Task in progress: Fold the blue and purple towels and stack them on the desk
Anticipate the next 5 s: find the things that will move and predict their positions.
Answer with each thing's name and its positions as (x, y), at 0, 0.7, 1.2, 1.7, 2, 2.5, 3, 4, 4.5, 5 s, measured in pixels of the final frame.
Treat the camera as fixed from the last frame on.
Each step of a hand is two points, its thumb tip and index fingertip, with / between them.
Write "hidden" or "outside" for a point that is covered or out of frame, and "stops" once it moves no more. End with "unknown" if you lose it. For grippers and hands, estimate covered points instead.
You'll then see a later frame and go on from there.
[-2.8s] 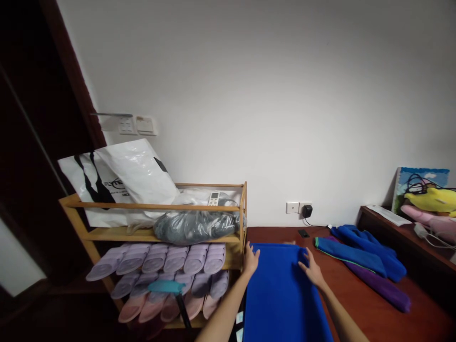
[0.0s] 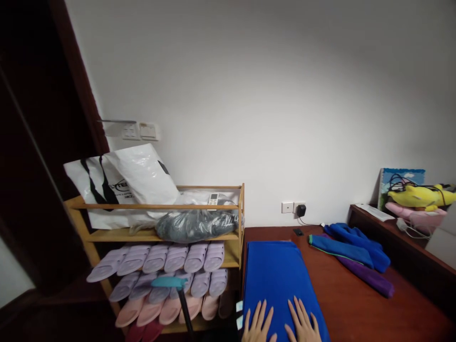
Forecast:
plain royal blue towel: (280, 285) (277, 264) (274, 256) stops
blue towel with green trim: (342, 250) (342, 250) (342, 250) (342, 250) (341, 258) (357, 272) (372, 257) (277, 318) (278, 333) (288, 338)
right hand: (285, 322)/(288, 301) (285, 308)/(293, 291) (303, 262)/(303, 260) (311, 249)/(312, 247) (315, 273)/(317, 272) (343, 293)/(338, 287) (380, 266)/(376, 263) outside/(290, 328) (282, 338)/(285, 327) (290, 323)/(287, 324)

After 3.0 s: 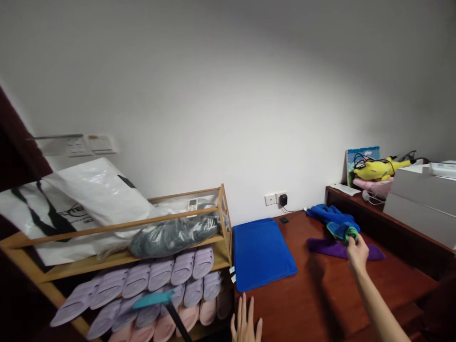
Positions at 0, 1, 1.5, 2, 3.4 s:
blue towel with green trim: (343, 229) (265, 305) (269, 318) (279, 319) (283, 314)
left hand: (254, 320)/(252, 298) (252, 273)/(261, 276) (258, 289)/(252, 284) unknown
right hand: (347, 235)/(346, 233) outside/(280, 309) (272, 320)/(275, 310) (279, 305)/(278, 306) (270, 328)/(269, 305)

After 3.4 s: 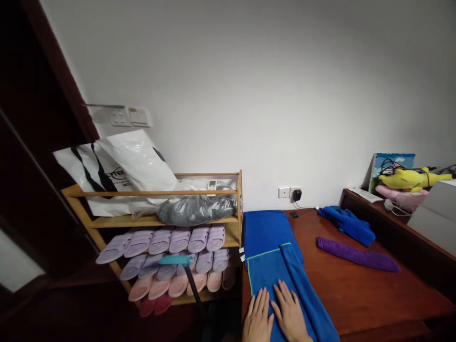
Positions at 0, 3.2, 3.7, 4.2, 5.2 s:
blue towel with green trim: (288, 296) (301, 295) (305, 293) (303, 280) (293, 269)
left hand: (269, 313)/(272, 293) (253, 291)/(249, 284) (249, 285)/(248, 284) (251, 260)/(245, 265) (256, 261)/(259, 249)
right hand: (275, 306)/(275, 286) (350, 276)/(348, 264) (361, 283)/(362, 275) (357, 258)/(354, 260) (320, 256)/(321, 247)

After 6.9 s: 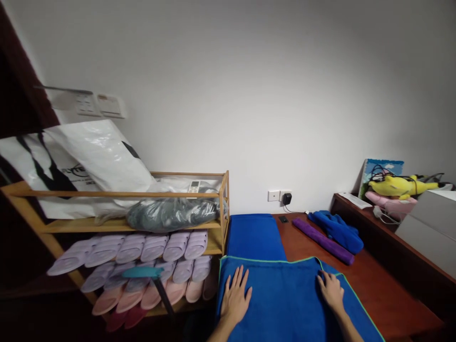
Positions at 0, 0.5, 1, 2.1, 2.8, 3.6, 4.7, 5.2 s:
blue towel with green trim: (286, 300) (287, 293) (286, 292) (287, 302) (288, 308) (291, 310) (294, 297) (315, 327)
left hand: (248, 287)/(248, 269) (248, 287)/(248, 268) (248, 287)/(248, 268) (247, 288)/(248, 268) (229, 333)/(227, 306) (251, 279)/(255, 272) (285, 244)/(282, 242) (272, 232)/(268, 232)
right hand: (319, 277)/(319, 273) (320, 262)/(322, 256) (292, 259)/(289, 254) (300, 284)/(303, 271) (358, 327)/(361, 311) unknown

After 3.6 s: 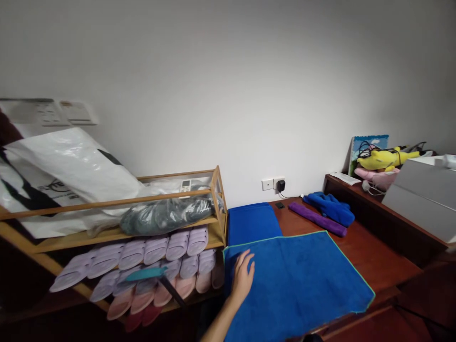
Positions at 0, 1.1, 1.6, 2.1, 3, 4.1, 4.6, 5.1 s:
blue towel with green trim: (291, 283) (293, 272) (309, 292) (297, 276) (284, 274) (272, 305) (267, 282) (265, 271)
left hand: (251, 263)/(255, 256) (281, 227)/(279, 226) (264, 217)/(261, 218) (231, 231)/(235, 225) (207, 243)/(205, 247) (219, 253)/(218, 257) (223, 243)/(221, 244) (250, 253)/(250, 241)

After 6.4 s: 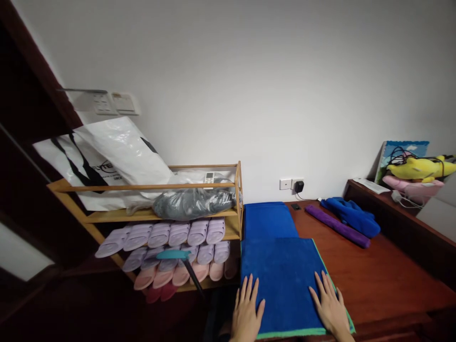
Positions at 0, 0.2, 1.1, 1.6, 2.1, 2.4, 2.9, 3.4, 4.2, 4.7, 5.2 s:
blue towel with green trim: (285, 282) (283, 284) (289, 298) (295, 313) (293, 316) (294, 317) (294, 323) (301, 317) (294, 296) (290, 276) (285, 271)
left hand: (260, 302)/(258, 279) (262, 293)/(259, 270) (268, 278)/(266, 258) (270, 307)/(269, 284) (252, 279)/(250, 274) (250, 275)/(246, 277) (245, 285)/(242, 290) (241, 276)/(241, 278) (238, 246)/(238, 247) (241, 229)/(240, 231) (245, 223)/(244, 224)

